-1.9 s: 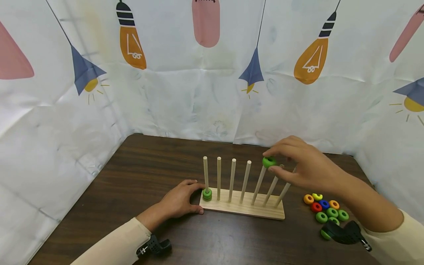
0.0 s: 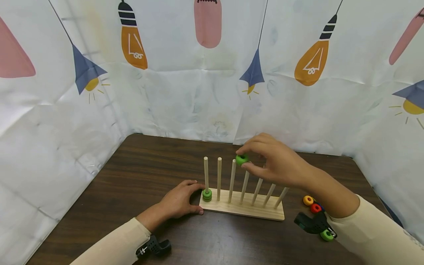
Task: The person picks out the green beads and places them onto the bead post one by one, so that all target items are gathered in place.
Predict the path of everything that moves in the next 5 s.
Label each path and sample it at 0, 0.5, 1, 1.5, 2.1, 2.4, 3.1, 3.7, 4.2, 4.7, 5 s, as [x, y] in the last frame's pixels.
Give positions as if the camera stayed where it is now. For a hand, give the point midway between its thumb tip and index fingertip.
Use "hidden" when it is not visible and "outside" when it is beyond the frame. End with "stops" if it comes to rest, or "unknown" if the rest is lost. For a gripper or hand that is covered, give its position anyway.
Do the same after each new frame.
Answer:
green wooden bead: [242, 160] [235, 158] [228, 158] [222, 156] [209, 155] [206, 156] [207, 190] stops
right hand: [235, 163] [228, 162] [221, 160] [214, 159] [201, 158] [198, 159] [222, 160] [277, 162] [321, 173] [320, 217] [318, 236]

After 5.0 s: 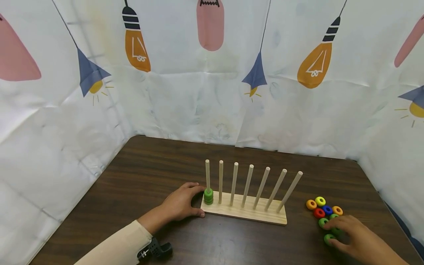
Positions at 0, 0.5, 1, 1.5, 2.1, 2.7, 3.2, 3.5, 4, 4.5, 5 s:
green wooden bead: [329, 239] [330, 240] [328, 223] [320, 191] [313, 176] [306, 171] [298, 169] [291, 169] [283, 167] [274, 166] [265, 165]
right hand: [321, 241] [324, 245] [323, 230] [314, 196] [306, 180] [299, 175] [291, 174] [285, 173] [276, 170] [268, 170] [261, 169]

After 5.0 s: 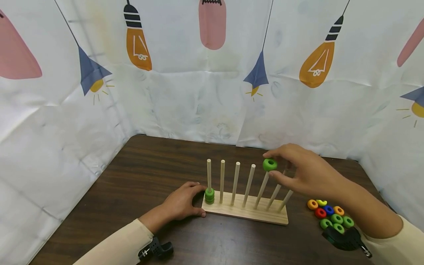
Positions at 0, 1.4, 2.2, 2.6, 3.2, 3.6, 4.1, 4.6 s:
green wooden bead: [270, 165] [246, 161] [235, 161] [229, 160] [216, 159] [210, 157] [209, 188] [209, 188]
right hand: [263, 168] [238, 166] [228, 164] [221, 163] [207, 162] [201, 162] [214, 161] [261, 166]

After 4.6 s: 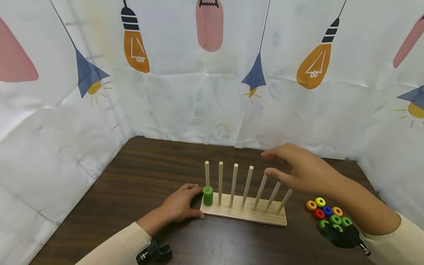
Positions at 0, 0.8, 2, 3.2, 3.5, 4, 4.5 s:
green wooden bead: [324, 225] [324, 225] [324, 225] [319, 208] [317, 197] [311, 185] [312, 177]
right hand: [259, 167] [317, 201] [318, 231] [312, 214] [311, 202] [306, 190] [306, 182]

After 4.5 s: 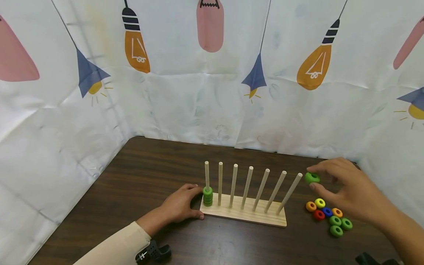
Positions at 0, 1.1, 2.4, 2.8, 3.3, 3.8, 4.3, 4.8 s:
green wooden bead: [312, 177] [303, 172] [284, 169] [278, 169] [270, 169] [262, 167] [256, 167] [247, 165]
right hand: [306, 183] [297, 176] [278, 173] [272, 173] [263, 172] [256, 171] [249, 170] [239, 168]

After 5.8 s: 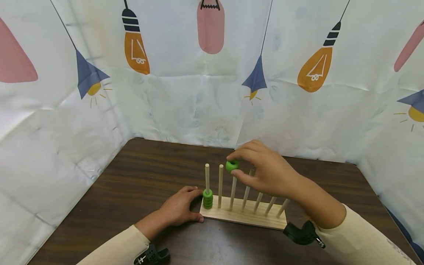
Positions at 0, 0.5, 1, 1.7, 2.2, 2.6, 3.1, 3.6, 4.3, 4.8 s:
green wooden bead: [232, 166] [223, 164] [214, 163] [206, 169] [208, 189] stops
right hand: [224, 170] [216, 167] [207, 167] [200, 168] [225, 165] [257, 166] [291, 173] [315, 185] [324, 228] [328, 242]

